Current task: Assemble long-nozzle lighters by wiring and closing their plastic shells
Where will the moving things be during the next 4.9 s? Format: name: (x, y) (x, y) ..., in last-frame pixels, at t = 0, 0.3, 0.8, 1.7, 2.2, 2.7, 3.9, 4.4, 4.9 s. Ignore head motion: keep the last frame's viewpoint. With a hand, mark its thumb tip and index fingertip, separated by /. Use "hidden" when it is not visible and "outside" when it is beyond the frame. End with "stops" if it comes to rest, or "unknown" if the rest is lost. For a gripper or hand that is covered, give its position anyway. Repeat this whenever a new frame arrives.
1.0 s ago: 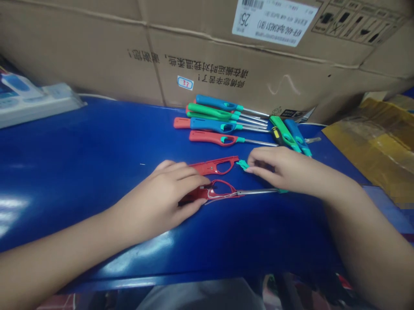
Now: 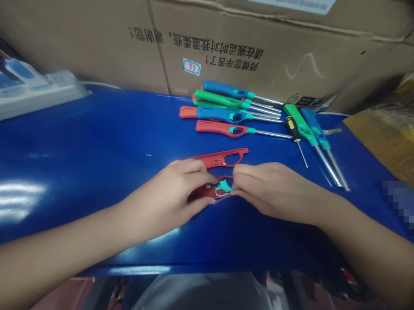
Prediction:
left hand: (216, 195)/(221, 190) (215, 195)/(221, 188) (216, 195)/(220, 188) (217, 200)/(224, 190) (202, 205)/(225, 185) (207, 199)/(223, 181) (213, 198)/(224, 189) (216, 191)/(220, 191) (213, 188)/(218, 186)
right hand: (235, 189)/(242, 195) (238, 187)/(240, 195) (244, 187)/(245, 199) (241, 194)/(233, 194) (237, 187)/(237, 193) (237, 187)/(240, 198) (233, 193)/(228, 179) (232, 189)/(216, 173) (226, 190)/(228, 184)

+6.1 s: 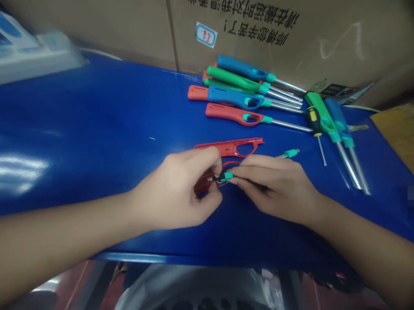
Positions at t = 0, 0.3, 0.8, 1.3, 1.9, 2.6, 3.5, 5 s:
red lighter body with long metal nozzle: (214, 177) (214, 178) (215, 179) (220, 178) (221, 176) (222, 178) (227, 176) (232, 172)
small teal trigger piece: (227, 177) (227, 176) (226, 177) (229, 179) (230, 177) (231, 175) (236, 173) (239, 169)
left hand: (210, 183)/(218, 179) (212, 183)/(220, 180) (215, 184)/(220, 179) (224, 183)/(228, 160) (223, 179)/(231, 160) (221, 174)/(231, 167) (220, 185)/(229, 174) (216, 183)/(233, 178)
right hand: (234, 178)/(227, 179) (234, 179)/(228, 178) (235, 179)/(228, 180) (238, 183)/(237, 167) (240, 180)/(237, 167) (243, 178)/(244, 179) (253, 176)/(254, 174) (280, 143)/(272, 136)

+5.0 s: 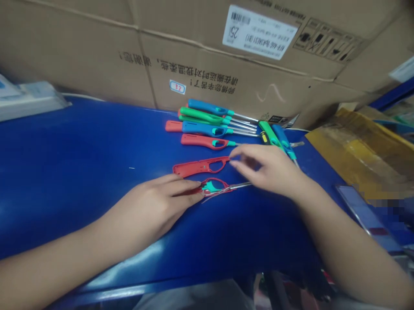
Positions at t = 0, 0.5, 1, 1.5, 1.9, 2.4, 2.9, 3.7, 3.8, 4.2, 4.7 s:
small clear gas tank: (298, 144) (301, 143) (268, 151) (192, 170) (192, 171) (187, 179) (194, 180) (197, 188) stops
left hand: (190, 202)/(207, 196) (184, 203)/(205, 197) (198, 194)/(208, 180) (203, 183)/(207, 180) (200, 176)/(198, 188) (196, 173)/(204, 171) (196, 176)/(203, 176) (199, 182)/(205, 185) (199, 182)/(206, 187) (199, 182)/(205, 190) (202, 184)/(205, 193)
right hand: (239, 163)/(233, 158) (292, 142)/(296, 138) unknown

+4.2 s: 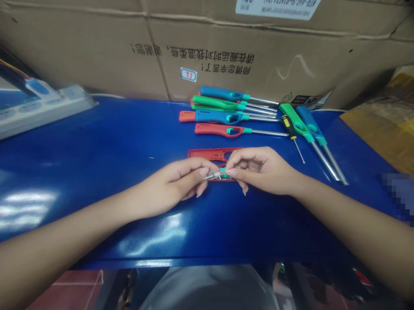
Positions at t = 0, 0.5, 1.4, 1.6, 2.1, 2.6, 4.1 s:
left hand: (214, 169)/(220, 177) (216, 170)/(220, 180) (215, 172)/(212, 190) (216, 173)/(215, 189) (217, 172)/(215, 190) (219, 172)/(220, 179) (218, 169)/(213, 187)

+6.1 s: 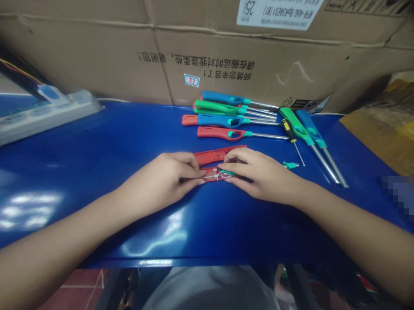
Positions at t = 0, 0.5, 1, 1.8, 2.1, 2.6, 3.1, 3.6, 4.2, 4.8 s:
red lighter body with long metal nozzle: (215, 175) (212, 175) (215, 175) (223, 175) (223, 175) (224, 174) (223, 174) stops
small clear gas tank: (208, 175) (208, 177) (207, 176) hidden hidden (218, 176) (215, 176) (215, 177) (214, 178) (208, 178)
left hand: (206, 181)/(210, 183) (204, 180)/(209, 179) (204, 181)/(207, 178) (210, 184)/(228, 178) (209, 184)/(227, 179) (208, 182)/(221, 178) (210, 181)/(221, 177) (210, 182)/(220, 178) (211, 182)/(220, 176) (205, 170)/(215, 154)
right hand: (228, 178)/(219, 172) (229, 183)/(217, 171) (241, 173)/(234, 171) (240, 175)/(235, 181) (239, 175)/(235, 181) (241, 169)/(236, 172) (242, 173)/(242, 179) (242, 175)/(242, 179) (239, 173)/(239, 173) (241, 153)/(242, 151)

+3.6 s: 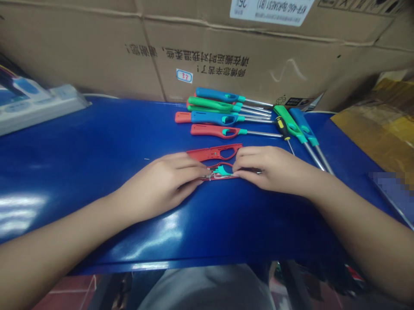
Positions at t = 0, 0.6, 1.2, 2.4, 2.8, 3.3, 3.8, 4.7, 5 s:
red plastic shell cover: (213, 153) (213, 153) (214, 156) (212, 173) (212, 170) (211, 171) (215, 174) (215, 168) (215, 168)
left hand: (203, 181)/(214, 177) (204, 181)/(213, 175) (198, 169)/(208, 153) (199, 183)/(204, 174) (200, 180)/(204, 170) (204, 179)/(207, 174) (208, 167)/(196, 192) (204, 181)/(209, 172) (204, 180)/(206, 175)
right hand: (236, 174)/(236, 177) (233, 171)/(233, 172) (235, 151)/(236, 149) (225, 182)/(219, 169) (229, 176)/(223, 170) (223, 178)/(220, 173) (220, 186)/(213, 163) (242, 167)/(249, 174) (231, 173)/(234, 169)

